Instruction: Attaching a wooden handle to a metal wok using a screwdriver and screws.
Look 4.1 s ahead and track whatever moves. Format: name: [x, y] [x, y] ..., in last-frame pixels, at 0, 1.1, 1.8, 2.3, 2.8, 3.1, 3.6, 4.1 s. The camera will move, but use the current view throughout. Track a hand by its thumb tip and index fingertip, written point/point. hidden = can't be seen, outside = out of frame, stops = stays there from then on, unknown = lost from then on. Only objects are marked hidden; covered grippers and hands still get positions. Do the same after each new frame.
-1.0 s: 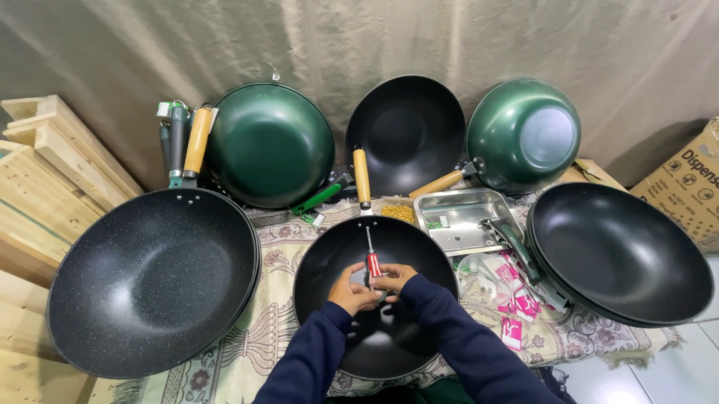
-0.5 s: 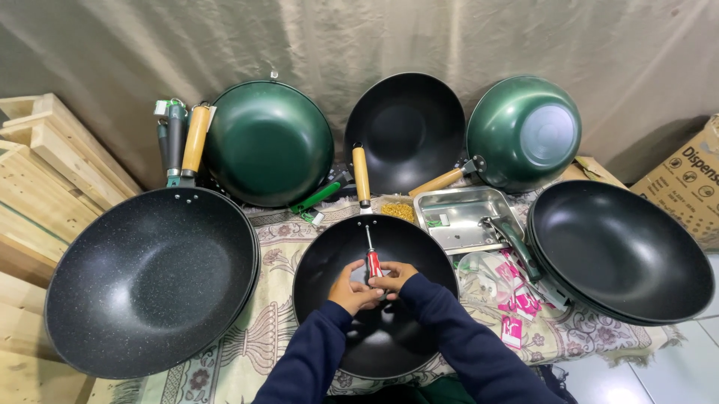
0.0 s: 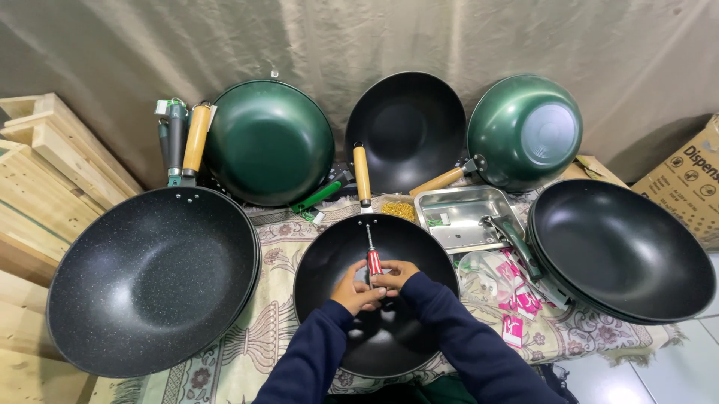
left hand: [384, 293]/[364, 264] [385, 289]/[372, 263] [387, 292]/[372, 263] [383, 289]/[371, 262] [385, 291]/[373, 263] [385, 284]/[371, 263] [388, 290]/[373, 266] [394, 280]/[381, 259]
right hand: [370, 280]/[375, 266] [373, 273]/[378, 265] [370, 277]/[377, 269] [371, 278]/[375, 271] [374, 274]/[376, 262] [376, 274]/[379, 260] [376, 273]/[376, 260] [378, 264]/[384, 257]

